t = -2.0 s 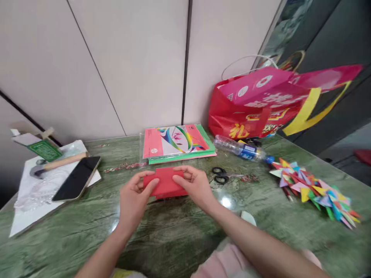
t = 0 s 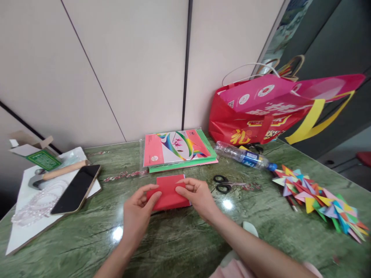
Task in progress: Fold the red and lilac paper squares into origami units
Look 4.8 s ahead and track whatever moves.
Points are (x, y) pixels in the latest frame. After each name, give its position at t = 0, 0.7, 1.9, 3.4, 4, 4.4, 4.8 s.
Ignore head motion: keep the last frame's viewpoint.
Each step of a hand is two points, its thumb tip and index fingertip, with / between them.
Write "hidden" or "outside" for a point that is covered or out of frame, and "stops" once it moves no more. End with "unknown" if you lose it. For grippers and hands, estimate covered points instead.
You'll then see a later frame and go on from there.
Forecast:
red paper square: (167, 197) (164, 197) (163, 188) (167, 193) (167, 191) (167, 191) (170, 190)
left hand: (161, 193)/(158, 187) (159, 194)/(157, 187) (152, 190)/(150, 184) (173, 205)/(169, 193) (172, 202)/(169, 196) (170, 202)/(169, 196) (151, 194)/(152, 191)
right hand: (176, 189)/(177, 186) (169, 201)/(169, 192) (174, 193)/(175, 186) (175, 193)/(171, 190) (173, 202)/(171, 190) (174, 202)/(171, 191) (176, 198)/(173, 186)

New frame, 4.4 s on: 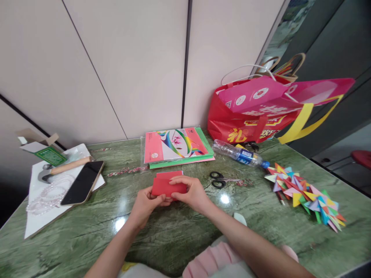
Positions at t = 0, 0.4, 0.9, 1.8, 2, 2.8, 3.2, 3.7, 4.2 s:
left hand: (169, 195)/(168, 191) (151, 188)/(152, 186) (99, 174)/(82, 175) (125, 170)/(118, 165) (155, 179)/(156, 175) (164, 190)/(161, 184) stops
right hand: (173, 196)/(170, 186) (175, 192)/(172, 182) (169, 189)/(167, 179) (169, 190)/(166, 181) (170, 190)/(168, 181) (167, 193)/(168, 187) (169, 190)/(173, 189) (171, 184)/(176, 187) (171, 184)/(174, 188)

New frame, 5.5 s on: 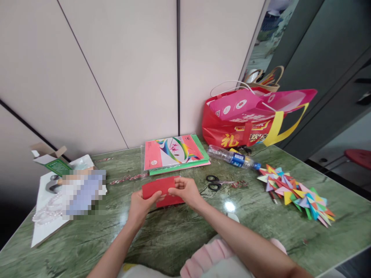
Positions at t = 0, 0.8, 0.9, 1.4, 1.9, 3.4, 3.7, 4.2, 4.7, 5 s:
red paper square: (159, 188) (159, 188) (159, 188) (159, 188) (161, 191) (163, 185) (165, 183) (165, 186) stops
left hand: (164, 192)/(161, 188) (163, 192)/(161, 189) (163, 191)/(161, 188) (164, 193)/(162, 191) (166, 196)/(163, 194) (149, 188)/(144, 187) (135, 182)/(130, 182) (91, 191)/(82, 206) unknown

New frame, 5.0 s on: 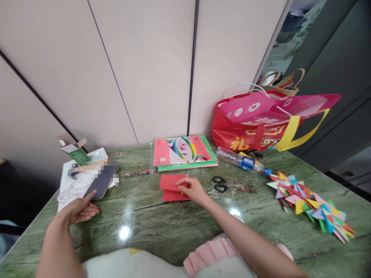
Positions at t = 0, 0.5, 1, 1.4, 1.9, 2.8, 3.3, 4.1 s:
left hand: (101, 189)/(98, 205) (147, 176)/(146, 181) (167, 185)/(163, 193) (167, 184)/(166, 189) (161, 178)/(169, 188) (166, 185)/(168, 178) (165, 186)/(166, 180) (164, 188)/(167, 172)
right hand: (179, 187)/(175, 186) (178, 188)/(175, 186) (177, 186)/(175, 184) (178, 185)/(177, 174) (180, 182)/(179, 178) (174, 194)/(171, 183) (176, 193)/(171, 182) (180, 187)/(175, 178)

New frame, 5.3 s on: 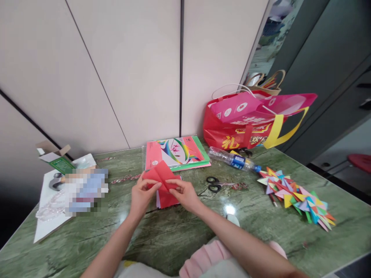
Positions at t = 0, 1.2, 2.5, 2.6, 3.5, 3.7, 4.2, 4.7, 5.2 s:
red paper square: (162, 177) (178, 173) (181, 173) (181, 173) (179, 170) (182, 173) stops
left hand: (161, 183)/(160, 184) (175, 178)/(173, 182) (177, 181)/(177, 183) (177, 181)/(177, 183) (177, 179)/(173, 181) (177, 182)/(175, 183) (176, 184)/(177, 184) (181, 184)/(177, 185) (181, 183)/(177, 185)
right hand: (170, 190)/(165, 182) (176, 175)/(178, 169) (179, 172)/(181, 168) (178, 172)/(181, 168) (176, 175)/(178, 171) (178, 174)/(179, 171) (176, 176)/(178, 172) (179, 173)/(180, 169) (179, 173)/(180, 170)

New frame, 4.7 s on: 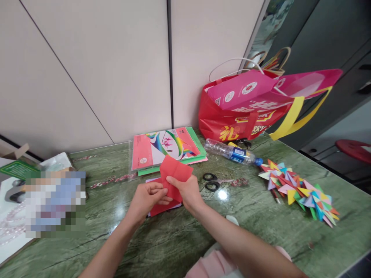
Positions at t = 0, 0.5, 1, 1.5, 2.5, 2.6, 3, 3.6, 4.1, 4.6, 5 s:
red paper square: (174, 175) (175, 175) (175, 176) (175, 175) (160, 201) (160, 202) (162, 192) (158, 175) (164, 172) (166, 169) (166, 167)
left hand: (172, 191)/(168, 191) (172, 190)/(168, 191) (172, 191)/(166, 192) (171, 189)/(167, 191) (152, 199)/(157, 207) (152, 200)/(154, 210) (156, 195)/(152, 200) (154, 181)/(157, 183) (159, 184)/(159, 185) (158, 185)/(159, 176) (161, 185)/(162, 178)
right hand: (169, 177)/(171, 171) (170, 177)/(171, 171) (169, 178)/(171, 172) (169, 176)/(172, 171) (159, 194)/(157, 194) (159, 195)/(157, 195) (177, 175)/(169, 173) (162, 193)/(159, 191) (165, 182)/(166, 183) (166, 180)/(167, 181) (168, 177)/(171, 178)

